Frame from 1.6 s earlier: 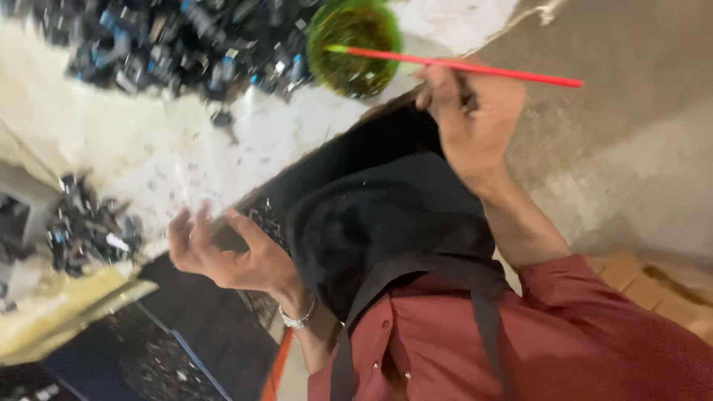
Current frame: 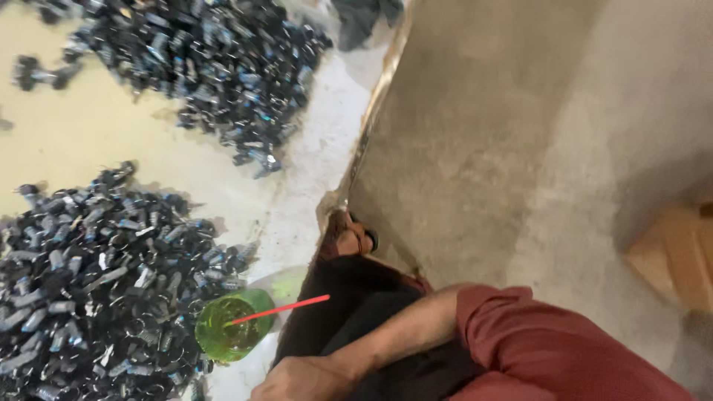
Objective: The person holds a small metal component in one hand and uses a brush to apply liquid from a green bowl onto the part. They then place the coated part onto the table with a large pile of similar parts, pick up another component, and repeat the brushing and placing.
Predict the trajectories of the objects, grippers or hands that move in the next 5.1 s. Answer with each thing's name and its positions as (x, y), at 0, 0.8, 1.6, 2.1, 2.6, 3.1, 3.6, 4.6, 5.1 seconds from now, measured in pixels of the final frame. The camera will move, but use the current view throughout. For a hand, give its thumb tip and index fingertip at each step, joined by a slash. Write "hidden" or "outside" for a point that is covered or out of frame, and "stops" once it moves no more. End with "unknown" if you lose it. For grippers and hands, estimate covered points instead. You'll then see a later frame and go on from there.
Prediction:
red-handled paintbrush: (277, 311) (277, 311) (277, 311) (277, 311) (273, 332) (281, 354) (251, 347) (272, 319) (258, 330)
dark grey rag: (362, 20) (362, 20) (362, 20) (362, 20) (362, 20) (362, 20) (362, 20) (362, 20) (328, 4)
left hand: (220, 368)/(203, 367) outside outside outside outside outside outside outside outside
right hand: outside outside outside (257, 370)/(259, 355) (286, 316)/(284, 319) (301, 327)/(293, 324) (301, 307)/(298, 302) (341, 256)/(334, 255) (284, 66)/(236, 12)

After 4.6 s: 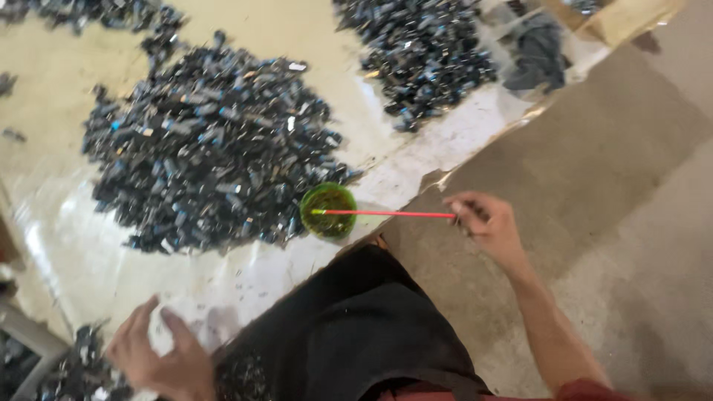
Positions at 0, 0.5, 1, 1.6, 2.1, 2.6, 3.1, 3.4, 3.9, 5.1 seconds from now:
dark grey rag: (537, 53) (532, 46) (485, 9) (468, 41) stops
left hand: (163, 315)/(156, 305) (138, 303)/(133, 296) unknown
right hand: (454, 207)/(445, 205) (514, 52)/(521, 1) outside (494, 34)/(487, 8) outside (330, 301)/(308, 309) (273, 286)/(242, 289) (278, 285)/(241, 288) (277, 286)/(245, 286) (292, 310)/(265, 292)

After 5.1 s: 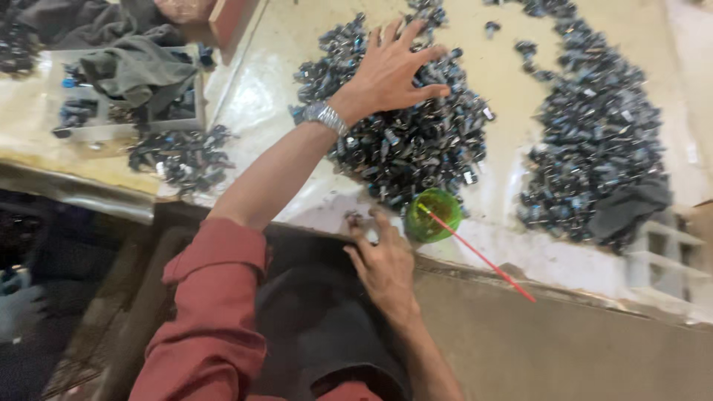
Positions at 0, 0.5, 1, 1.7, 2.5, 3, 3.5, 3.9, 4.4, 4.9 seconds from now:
red-handled paintbrush: (478, 253) (478, 253) (478, 253) (478, 253) (478, 253) (446, 274) (452, 284) (475, 261) (428, 224) (428, 224)
lock cylinder with black key: hidden hidden hidden (364, 269) (352, 267) (359, 247) (358, 248) (310, 251) hidden hidden
left hand: (458, 91)/(452, 43) (409, 119)/(401, 96) unknown
right hand: (349, 249)/(350, 219) (357, 249)/(359, 231) (369, 268)/(369, 259) (377, 268)/(382, 263) (466, 262)/(468, 254) (482, 289)/(465, 282) (475, 301)/(465, 291) (495, 283)/(487, 274) (389, 263)/(392, 256) (359, 258)/(374, 227)

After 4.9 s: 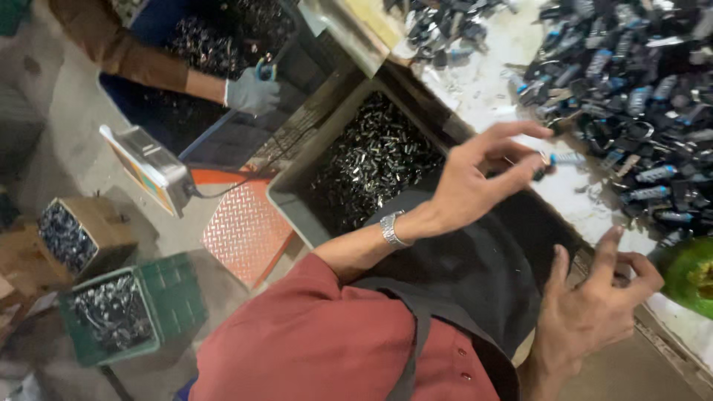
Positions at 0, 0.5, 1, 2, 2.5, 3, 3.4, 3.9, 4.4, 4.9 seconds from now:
red-handled paintbrush: outside outside outside outside outside outside outside (699, 370) (703, 380) outside
lock cylinder with black key: (554, 162) (570, 197) (570, 255) (575, 272) (574, 275) (574, 275) (573, 265) (598, 252) (604, 256) hidden
left hand: (532, 161)/(541, 138) (545, 203)/(560, 194) (557, 261)/(577, 242) (545, 276)/(575, 271) (560, 282)/(582, 271) (558, 277)/(582, 270) (567, 274)/(583, 256) (590, 262)/(612, 239) (594, 267)/(617, 244) (513, 191)/(533, 174)
right hand: (558, 252)/(615, 236) (577, 257)/(590, 252) (579, 262)/(585, 263) (578, 273)/(585, 279) (575, 288)/(590, 289) (568, 287)/(584, 292) outside outside/(712, 397) outside/(707, 397) outside

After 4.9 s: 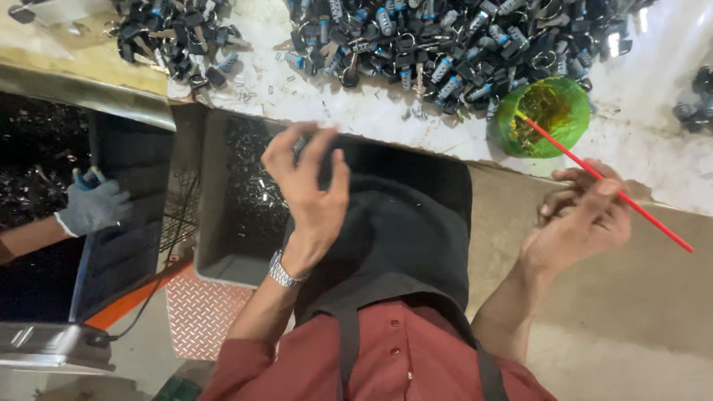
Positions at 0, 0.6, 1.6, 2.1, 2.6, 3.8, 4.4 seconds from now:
red-handled paintbrush: (604, 182) (573, 170) (573, 170) (573, 170) (593, 156) (543, 206) (605, 185)
lock cylinder with black key: hidden (330, 64) (439, 177) (430, 189) (408, 160) (414, 170) hidden
left hand: (345, 151)/(344, 129) (357, 87)/(365, 56) (433, 195)/(430, 170) (432, 203)/(428, 178) (412, 175)/(406, 150) (408, 180)/(399, 159) (371, 95)/(346, 80)
right hand: (612, 180)/(587, 172) (417, 165)/(442, 127) (455, 170)/(461, 170) (507, 171)/(513, 175) (651, 207)/(614, 184) (586, 225)/(565, 206) (531, 179)/(519, 175)

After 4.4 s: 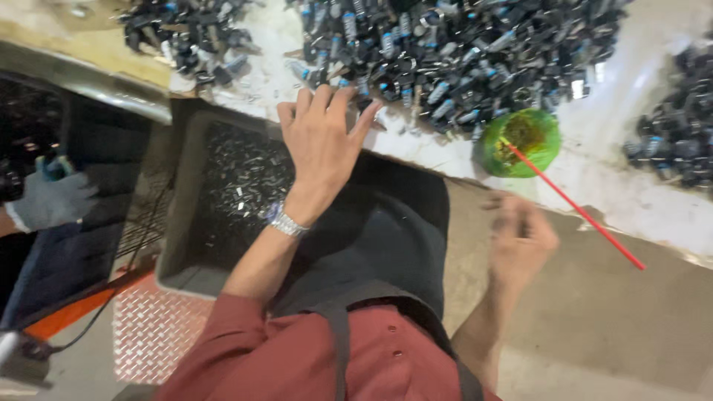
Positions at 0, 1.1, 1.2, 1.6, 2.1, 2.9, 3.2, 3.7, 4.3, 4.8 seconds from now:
red-handled paintbrush: (573, 204) (573, 204) (573, 204) (573, 204) (573, 204) (573, 204) (573, 204) (573, 204) (521, 212) (508, 218)
lock cylinder with black key: hidden (381, 149) (387, 152) (394, 155) (399, 163) (434, 188) (437, 189) (426, 183) (427, 171) (422, 175)
left hand: (374, 108)/(352, 92) (386, 159)/(379, 134) (391, 164)/(385, 139) (397, 166)/(394, 141) (404, 174)/(400, 149) (424, 204)/(429, 187) (426, 204)/(432, 188) (424, 197)/(424, 178) (428, 183)/(427, 161) (426, 186)/(424, 164)
right hand: (510, 197)/(500, 193) (429, 156)/(436, 143) (433, 155)/(436, 147) (440, 169)/(452, 144) (429, 181)/(436, 169) (444, 194)/(452, 189) (444, 197)/(454, 193) (571, 206)/(567, 190) (550, 233)/(535, 218) (545, 238)/(531, 220)

